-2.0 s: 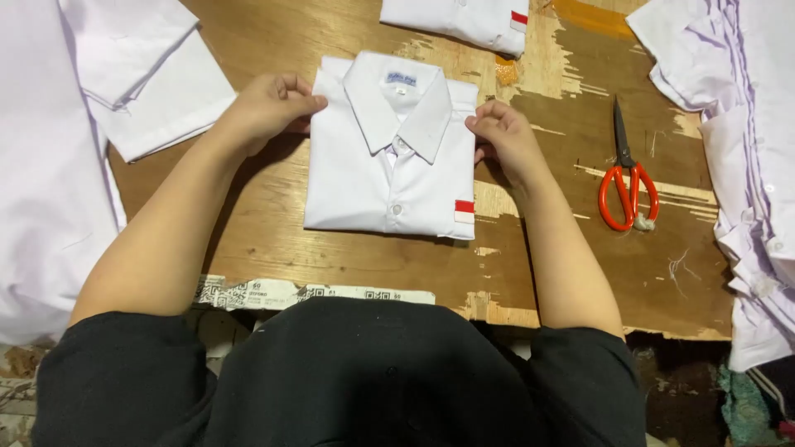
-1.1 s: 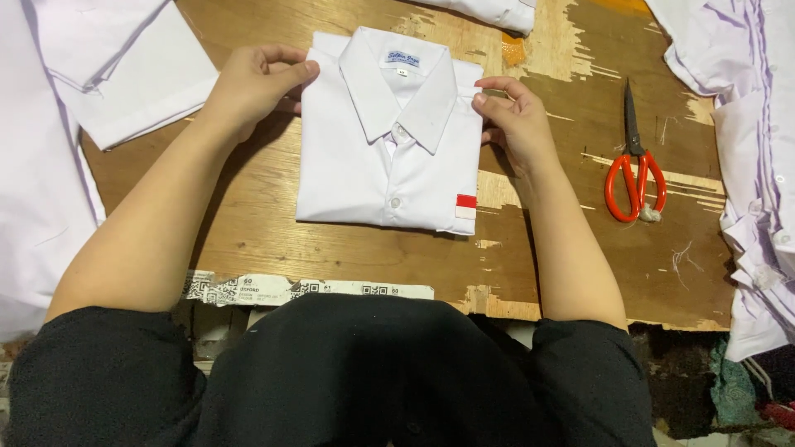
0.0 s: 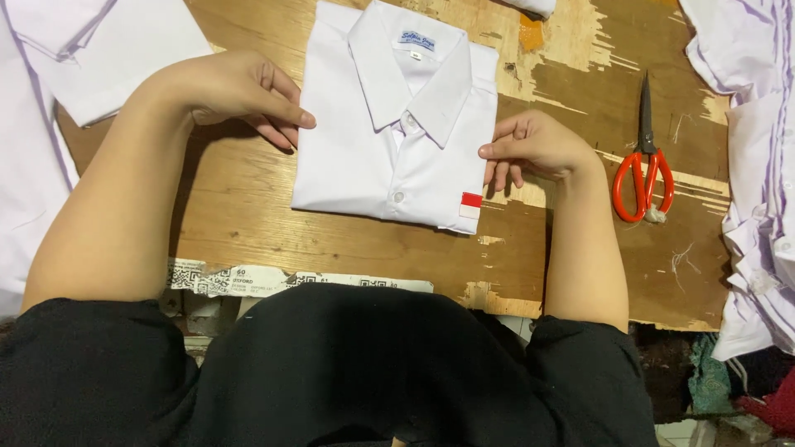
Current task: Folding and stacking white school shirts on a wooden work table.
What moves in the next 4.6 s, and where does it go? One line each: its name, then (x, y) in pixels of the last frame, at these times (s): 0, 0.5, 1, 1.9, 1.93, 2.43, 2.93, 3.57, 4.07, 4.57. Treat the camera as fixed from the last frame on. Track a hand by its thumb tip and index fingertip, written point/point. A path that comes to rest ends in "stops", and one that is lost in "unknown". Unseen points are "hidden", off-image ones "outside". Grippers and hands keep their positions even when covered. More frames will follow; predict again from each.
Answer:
left hand: (311, 125)/(299, 134) (302, 154)/(296, 166) (305, 166)/(284, 177) (293, 191)/(286, 200) (293, 194)/(284, 204) (299, 205)/(267, 214) (314, 56)/(301, 84) (312, 62)/(304, 48) (400, 14)/(391, 26) (396, 23)/(400, 25)
right hand: (480, 158)/(484, 166) (488, 182)/(474, 184) (481, 192)/(491, 201) (489, 215)/(488, 218) (488, 218)/(490, 221) (475, 213)/(497, 230) (489, 107)/(493, 137) (487, 97)/(495, 112) (444, 29)/(436, 28) (436, 32)/(427, 32)

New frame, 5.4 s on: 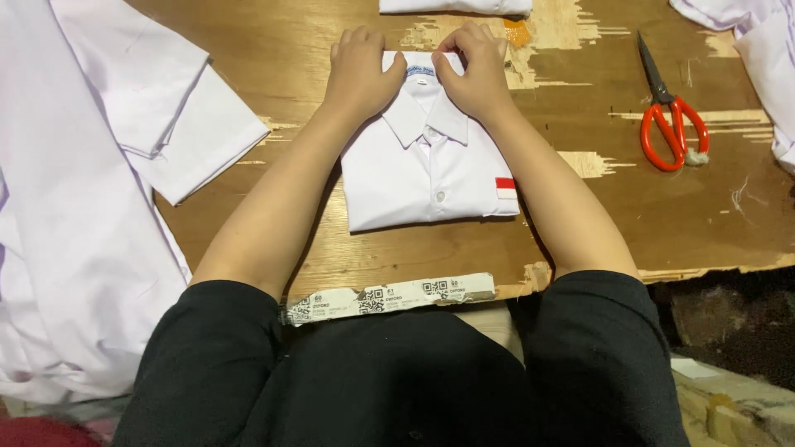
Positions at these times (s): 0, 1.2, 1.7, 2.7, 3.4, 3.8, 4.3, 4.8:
folded white school shirt with red flag patch: (425, 144) (403, 143) (413, 143) (441, 205) stops
left hand: (399, 55)/(384, 62) (384, 48)/(365, 62) (396, 55)/(376, 47) (441, 238)/(442, 192) (440, 255)/(415, 205) (457, 210)/(436, 157) (447, 175)/(428, 127) (438, 165)/(407, 119)
right hand: (437, 55)/(441, 60) (441, 52)/(446, 60) (442, 50)/(450, 58) (447, 238)/(457, 192) (459, 265)/(479, 213) (465, 226)/(486, 171) (454, 180)/(466, 135) (445, 168)/(471, 120)

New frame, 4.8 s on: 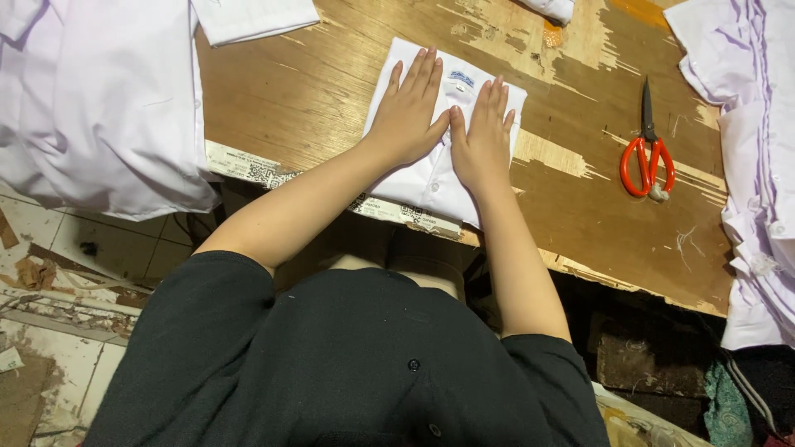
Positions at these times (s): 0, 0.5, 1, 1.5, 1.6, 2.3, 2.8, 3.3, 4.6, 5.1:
folded white school shirt with red flag patch: (442, 134) (442, 134) (442, 140) (449, 135) (461, 115) outside outside outside outside outside
left hand: (451, 110)/(440, 61) (454, 108)/(443, 62) (380, 115)/(364, 93) (398, 81)/(377, 99) (410, 58)/(396, 75) outside outside outside outside outside
right hand: (459, 106)/(493, 79) (459, 108)/(486, 85) (518, 159)/(518, 168) (516, 148)/(515, 159) (534, 127)/(530, 135) outside outside outside outside outside

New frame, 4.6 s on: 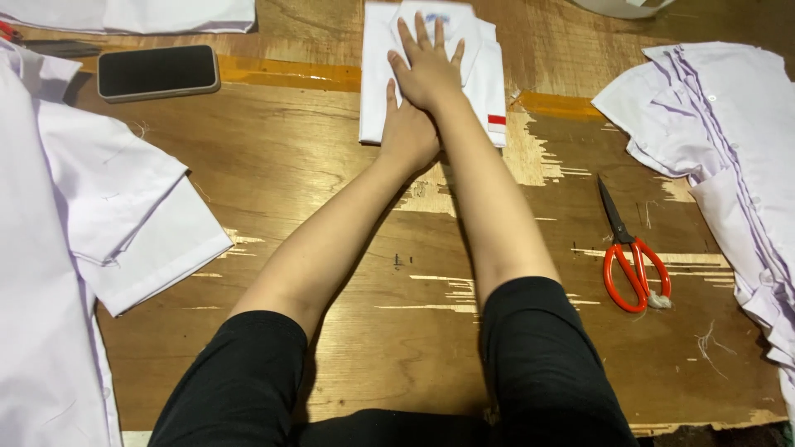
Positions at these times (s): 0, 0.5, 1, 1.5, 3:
left hand: (451, 116)/(452, 77) (453, 106)/(442, 73) (450, 106)/(442, 72) (400, 49)/(379, 26) (397, 49)/(392, 64)
right hand: (390, 50)/(402, 17) (439, 29)/(445, 14) (452, 37)/(460, 17) (462, 56)/(476, 41) (477, 78)/(462, 106)

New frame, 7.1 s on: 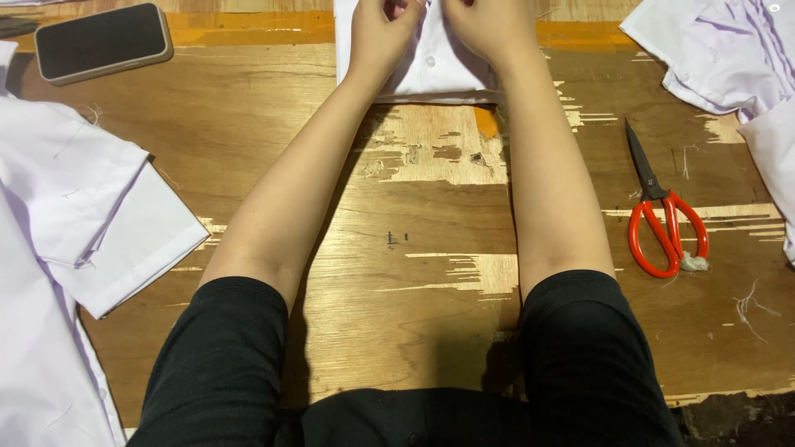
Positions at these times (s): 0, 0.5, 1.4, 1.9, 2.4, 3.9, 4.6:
unfolded white school shirt: (40, 242) (40, 242) (40, 242) (40, 242) (40, 242) (57, 417) (473, 261)
right hand: outside/(468, 12) (431, 52)/(431, 37) unknown

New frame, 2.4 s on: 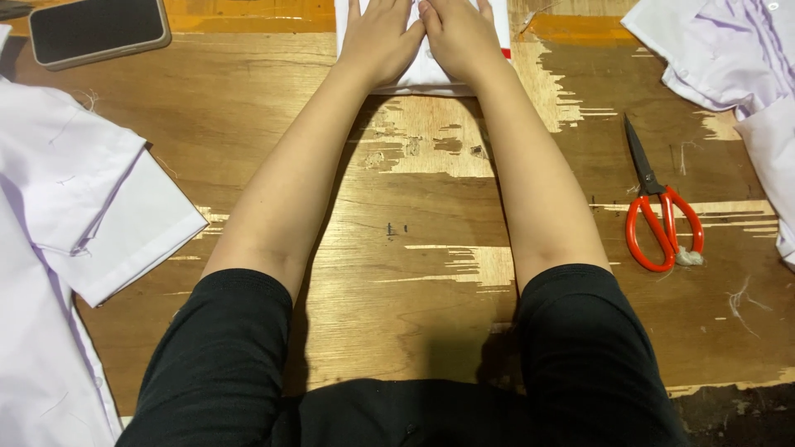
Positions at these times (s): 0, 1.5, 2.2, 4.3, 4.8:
unfolded white school shirt: (40, 230) (47, 402) (469, 248) hidden (394, 288)
left hand: (422, 17)/outside outside (248, 421)/(217, 363) unknown
right hand: (426, 3)/(417, 10) (73, 340)/outside (678, 343)/(675, 297) unknown

